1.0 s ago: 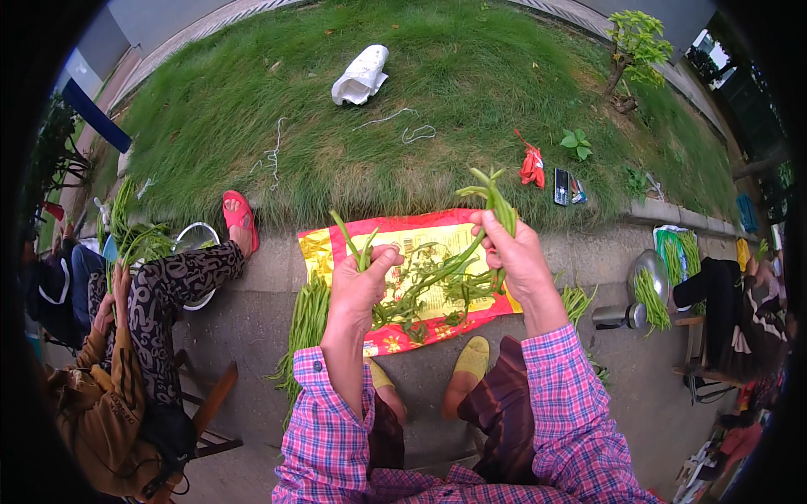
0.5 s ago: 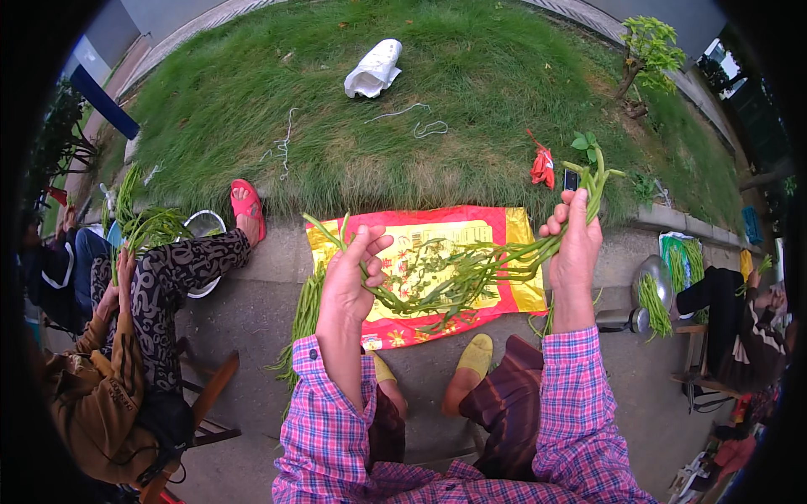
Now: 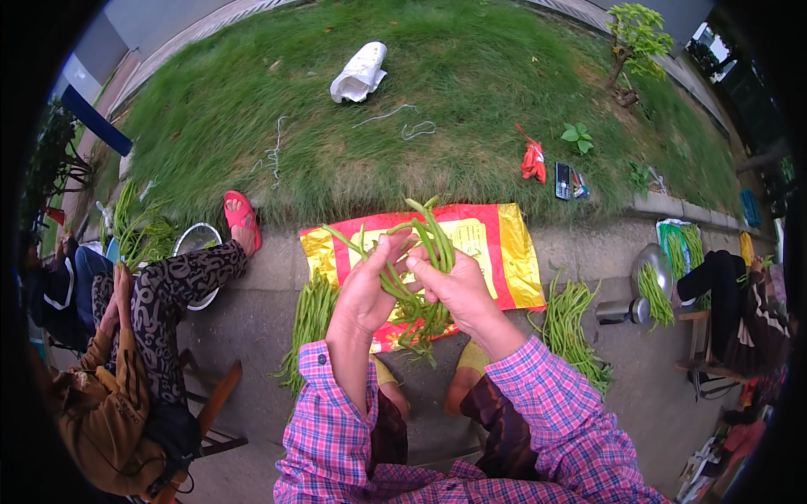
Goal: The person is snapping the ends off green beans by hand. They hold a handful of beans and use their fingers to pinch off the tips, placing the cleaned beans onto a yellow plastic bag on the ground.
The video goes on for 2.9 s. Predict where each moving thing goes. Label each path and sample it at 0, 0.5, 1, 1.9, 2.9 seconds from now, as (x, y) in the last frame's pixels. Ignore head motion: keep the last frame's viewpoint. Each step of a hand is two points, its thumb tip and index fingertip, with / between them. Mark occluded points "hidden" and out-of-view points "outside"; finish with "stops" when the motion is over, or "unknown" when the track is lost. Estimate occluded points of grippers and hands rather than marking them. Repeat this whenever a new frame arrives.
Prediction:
bunch of leafy green stems: (438, 258) (480, 247) (536, 242) (543, 228) (465, 243)
single forked green stem: (376, 268) (364, 271) (320, 266) (331, 271) (412, 260)
left hand: (382, 235)/(408, 233) (353, 228)/(377, 223) (263, 254)/(289, 237) (306, 238)/(336, 231) (428, 256)/(432, 245)
right hand: (413, 259)/(413, 256) (463, 225)/(458, 225) (566, 191)/(558, 185) (533, 194)/(532, 195) (442, 233)/(442, 235)

